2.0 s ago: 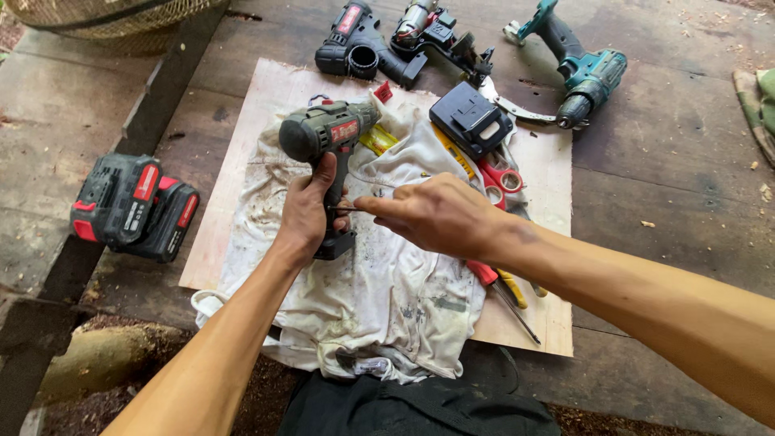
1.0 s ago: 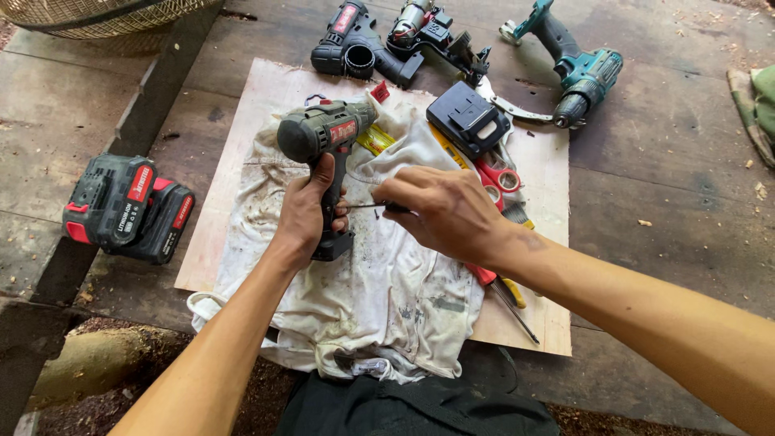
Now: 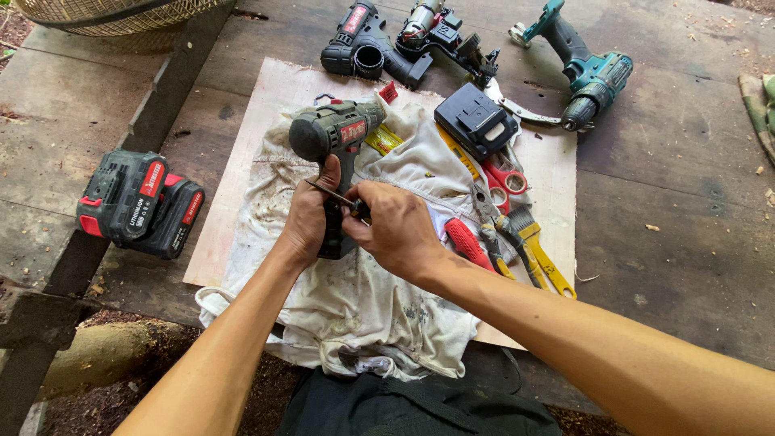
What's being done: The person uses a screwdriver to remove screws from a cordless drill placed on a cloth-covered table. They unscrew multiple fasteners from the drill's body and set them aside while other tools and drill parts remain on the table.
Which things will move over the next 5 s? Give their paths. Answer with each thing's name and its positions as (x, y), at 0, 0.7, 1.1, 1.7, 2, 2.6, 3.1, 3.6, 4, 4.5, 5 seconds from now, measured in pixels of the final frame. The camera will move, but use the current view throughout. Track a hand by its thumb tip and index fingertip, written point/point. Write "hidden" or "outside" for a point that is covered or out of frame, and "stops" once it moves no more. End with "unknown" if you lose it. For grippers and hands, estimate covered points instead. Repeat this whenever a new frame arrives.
dark grey cordless drill with red label: (338, 149) (337, 150) (340, 150) (336, 150) (338, 149) (333, 145) (333, 145) (328, 144) (324, 145) (320, 146) (305, 150)
black and yellow screwdriver: (354, 205) (351, 208) (347, 207) (341, 206) (344, 209) (352, 200) (351, 201) (358, 263) (361, 257) (382, 197) (366, 198)
left hand: (330, 157)/(347, 197) (331, 161)/(352, 198) (333, 162)/(348, 193) (315, 163)/(344, 199) (319, 160)/(348, 189) (308, 164)/(343, 183) (309, 168)/(345, 187) (309, 156)/(344, 178) (306, 156)/(341, 178) (306, 155)/(332, 163) (324, 184)/(329, 167)
right hand: (342, 215)/(348, 201) (343, 218)/(352, 207) (339, 215)/(354, 206) (340, 214)/(352, 203) (343, 215)/(359, 206) (338, 208)/(350, 201) (337, 214)/(352, 198) (346, 274)/(351, 262) (349, 264)/(348, 256) (383, 218)/(380, 192) (362, 212)/(360, 183)

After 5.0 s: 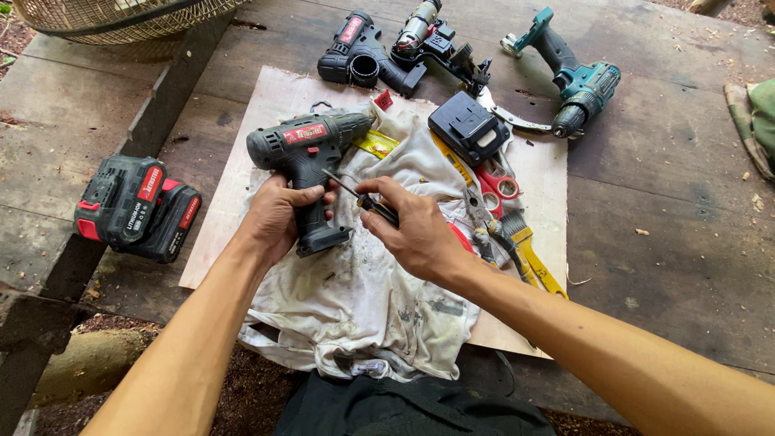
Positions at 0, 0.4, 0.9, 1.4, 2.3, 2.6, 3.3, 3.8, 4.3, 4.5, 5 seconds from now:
dark grey cordless drill with red label: (306, 155) (305, 155) (303, 161) (315, 156) (317, 154) (321, 153) (322, 158) (327, 165) (333, 171) stops
black and yellow screwdriver: (364, 201) (367, 192) (370, 183) (359, 183) (349, 170) (349, 167) (355, 179) (361, 197) (371, 204) (368, 202) (375, 210)
left hand: (324, 188)/(328, 172) (325, 177)/(321, 174) (328, 192)/(321, 184) (337, 193)/(323, 172) (339, 192)/(324, 168) (337, 195)/(322, 167) (336, 199)/(317, 172) (336, 202)/(321, 171) (341, 206)/(326, 181) (335, 208)/(321, 183) (338, 213)/(325, 183)
right hand: (361, 215)/(359, 187) (366, 206)/(371, 183) (371, 193)/(370, 178) (358, 189)/(357, 182) (346, 173)/(349, 172) (347, 167)/(348, 181) (338, 188)/(320, 166) (341, 206)/(320, 172) (359, 191)/(337, 183) (362, 195)/(347, 188) (372, 192)/(348, 177)

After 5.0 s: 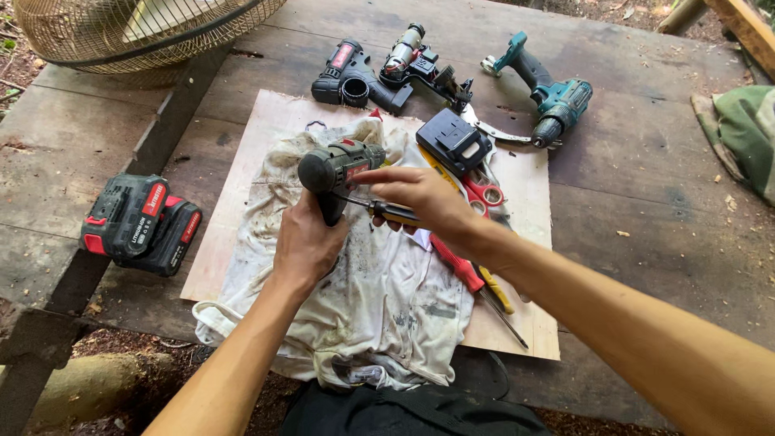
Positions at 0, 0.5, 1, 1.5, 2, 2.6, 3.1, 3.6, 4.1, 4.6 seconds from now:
right hand: (373, 190)/(350, 178) (372, 198)/(352, 210) (363, 225)/(370, 208) (379, 198)/(362, 209) (358, 212)/(350, 188) (370, 196)/(353, 203) (347, 214)/(333, 180) (348, 193)/(323, 190) (356, 196)/(337, 186) (345, 205)/(341, 193)

